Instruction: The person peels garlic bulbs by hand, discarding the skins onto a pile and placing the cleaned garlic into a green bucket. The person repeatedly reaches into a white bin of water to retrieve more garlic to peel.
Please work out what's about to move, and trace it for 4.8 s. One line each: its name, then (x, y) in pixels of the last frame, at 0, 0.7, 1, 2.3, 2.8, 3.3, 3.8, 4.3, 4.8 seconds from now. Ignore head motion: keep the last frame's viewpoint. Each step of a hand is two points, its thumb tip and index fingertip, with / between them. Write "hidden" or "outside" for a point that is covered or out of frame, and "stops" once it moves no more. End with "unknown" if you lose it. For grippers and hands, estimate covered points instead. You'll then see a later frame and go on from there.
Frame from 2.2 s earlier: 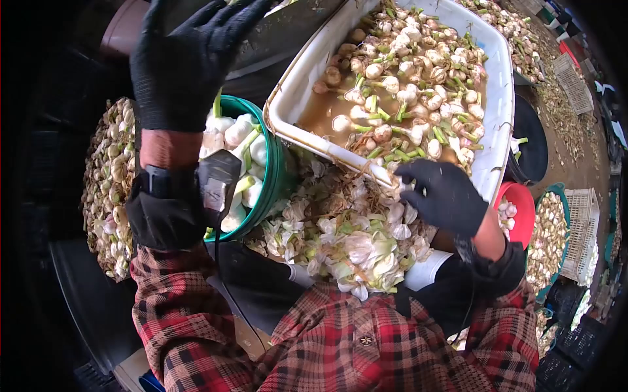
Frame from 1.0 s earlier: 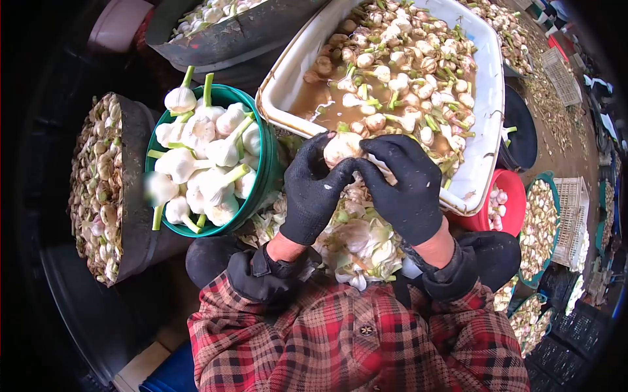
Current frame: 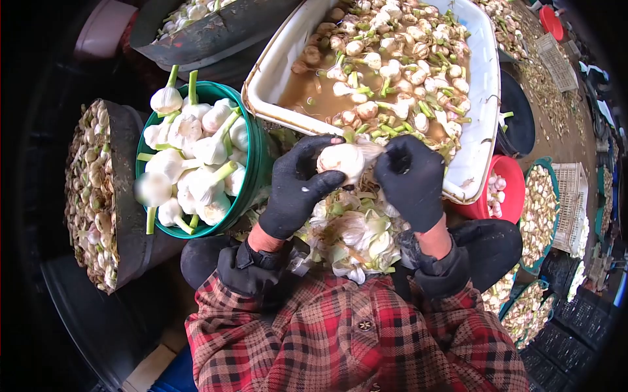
garlic bulb with green stem: (341, 163) (343, 165) (349, 183) outside hidden hidden hidden hidden hidden
left hand: (345, 178)/(336, 140) (347, 176)/(345, 139) (358, 199)/(356, 166) (178, 4)/outside (367, 186)/(375, 177) (369, 217)/(373, 203) (369, 216)/(373, 200) (369, 221)/(374, 207) (376, 226)/(380, 215)
right hand: (382, 159)/(387, 158) (369, 174)/(369, 165) (374, 176)/(374, 171) (371, 254)/(363, 232) (377, 136)/(347, 119) (352, 110)/(348, 107) (330, 88)/(339, 83) (429, 85)/(443, 77) (383, 114)/(388, 105)

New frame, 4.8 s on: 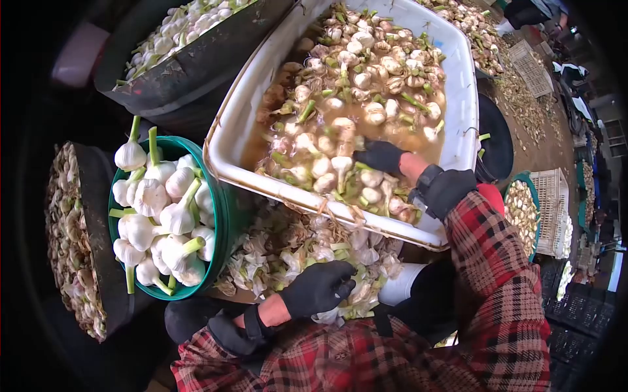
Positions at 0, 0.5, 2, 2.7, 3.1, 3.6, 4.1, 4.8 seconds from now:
white garlic bulb with green stem: hidden hidden (304, 238) (307, 242) (305, 247) (321, 260) (317, 260) (332, 265)
left hand: (351, 286)/(354, 273) (352, 298)/(357, 287) (309, 250)/(292, 225) (306, 250)/(297, 217) (312, 253)/(295, 229) (314, 280)/(313, 235) (327, 274)/(325, 226) (337, 290)/(334, 249)
right hand: (354, 158)/(360, 144) (387, 125)/(391, 114) (335, 242)/(338, 244) (338, 257)/(342, 243) (332, 257)/(334, 255) (379, 237)/(379, 236) (342, 267)/(341, 257) (348, 256)/(350, 250)

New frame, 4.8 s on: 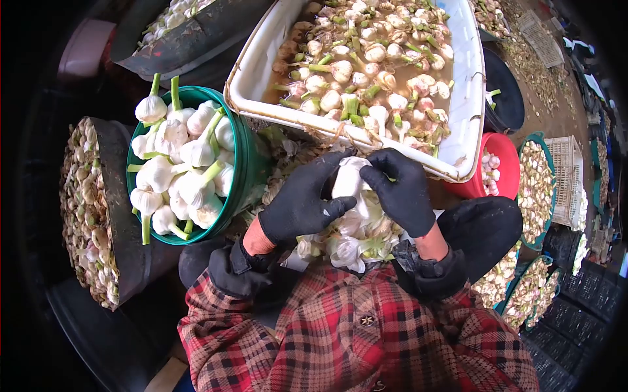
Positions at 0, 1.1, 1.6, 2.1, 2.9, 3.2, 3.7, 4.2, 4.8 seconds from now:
white garlic bulb with green stem: (350, 180) (329, 171) (324, 194) (325, 196) (320, 197) (318, 219) (327, 210) stops
pinkish garlic bulb with green stem: hidden hidden hidden (338, 152) (343, 162) (353, 190) (348, 172) (356, 189) (346, 180)
left hand: (357, 204)/(352, 163) (283, 140)/(333, 138) (335, 167)/(345, 165) (332, 158)/(339, 139) (344, 181)/(336, 150) (348, 202)/(358, 164) (357, 195)/(342, 149) (357, 210)/(355, 154) (354, 189)/(350, 171)
right hand: (366, 171)/(368, 167) (394, 154)/(399, 142) (407, 110)/(412, 103) (372, 152)/(367, 135) (369, 153)/(374, 151) (407, 147)/(406, 130) (370, 173)/(369, 163) (372, 177)/(369, 177) (367, 178)/(366, 172)

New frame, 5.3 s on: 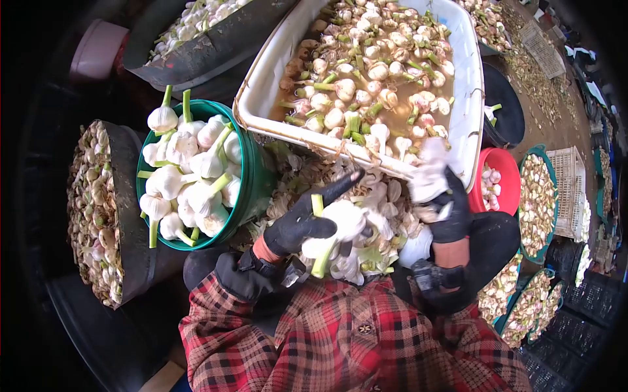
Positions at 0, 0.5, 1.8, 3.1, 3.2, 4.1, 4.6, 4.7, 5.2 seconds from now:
white garlic bulb with green stem: (315, 242) (192, 7) hidden hidden hidden hidden hidden hidden hidden
pinkish garlic bulb with green stem: (341, 221) (227, 4) hidden hidden hidden hidden hidden hidden hidden
large garlic bulb with green stem: hidden hidden (332, 157) (340, 183) (337, 181) (344, 189) (346, 197) (345, 194) (353, 203)
left hand: (339, 229)/(356, 179) (196, 10)/outside (340, 169)/(320, 137) (341, 197)/(337, 157) (339, 194)/(338, 153) (345, 195)/(348, 166) (351, 215)/(354, 168) (350, 209)/(352, 166) (357, 221)/(353, 182)
right hand: (440, 168)/(432, 164) (404, 247)/(400, 226) (344, 130)/(335, 147) (391, 162)/(397, 161) (398, 161)/(400, 158) (365, 186)/(365, 180) (366, 192)/(366, 183) (364, 194)/(365, 180) (373, 184)/(376, 182)

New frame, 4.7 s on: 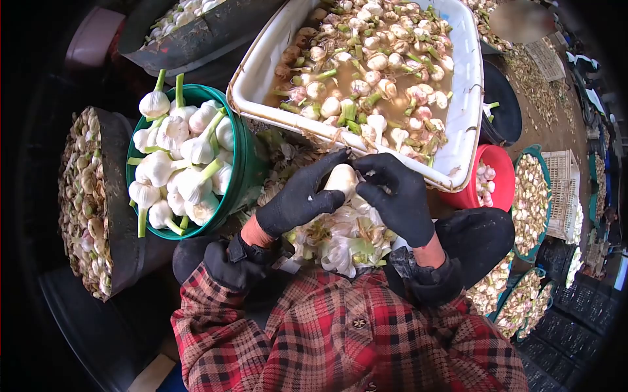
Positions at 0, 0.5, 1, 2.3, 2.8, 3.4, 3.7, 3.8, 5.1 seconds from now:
large garlic bulb with green stem: (341, 183) (348, 192) (337, 172) (323, 156) (329, 164) (336, 162) outside hidden hidden
left hand: (345, 198)/(348, 154) (352, 211)/(349, 171) (341, 197)/(332, 143) (339, 179)/(332, 148) (330, 163)/(331, 146) (344, 180)/(341, 157) (254, 15)/outside outside (340, 158)/(333, 120)
right hand: (360, 183)/(361, 169) (369, 173)/(373, 172) (352, 187)/(361, 181) (360, 219)/(365, 190) (354, 180)/(353, 172) (353, 252)/(351, 243) (368, 246)/(371, 238) (369, 253)/(374, 244) (367, 140)/(374, 114)

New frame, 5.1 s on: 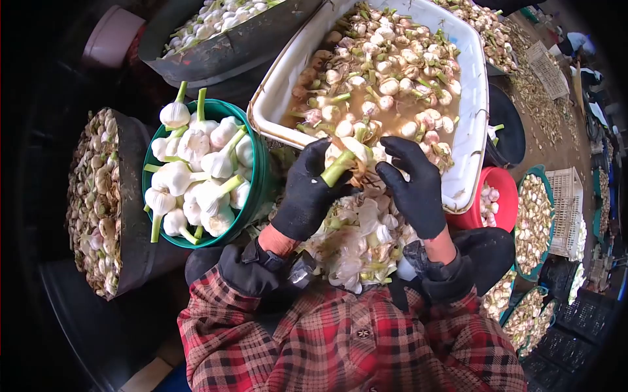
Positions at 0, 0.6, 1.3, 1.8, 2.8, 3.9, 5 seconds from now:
garlic bulb with thick green stem: (348, 157) (344, 167) (350, 186) (361, 202) (361, 203) (368, 214) (358, 201)
left hand: (355, 182)/(350, 146) (351, 183)/(332, 150) (350, 199)/(354, 165) (361, 222)/(365, 176) (370, 217)/(361, 166) (370, 235)/(375, 172) (349, 193)/(352, 179)
right hand: (380, 166)/(387, 142) (377, 183)/(382, 168) (368, 191)/(371, 188) (405, 186)/(408, 184) (382, 195)/(384, 191) (382, 206)/(382, 200) (376, 218)/(394, 187)

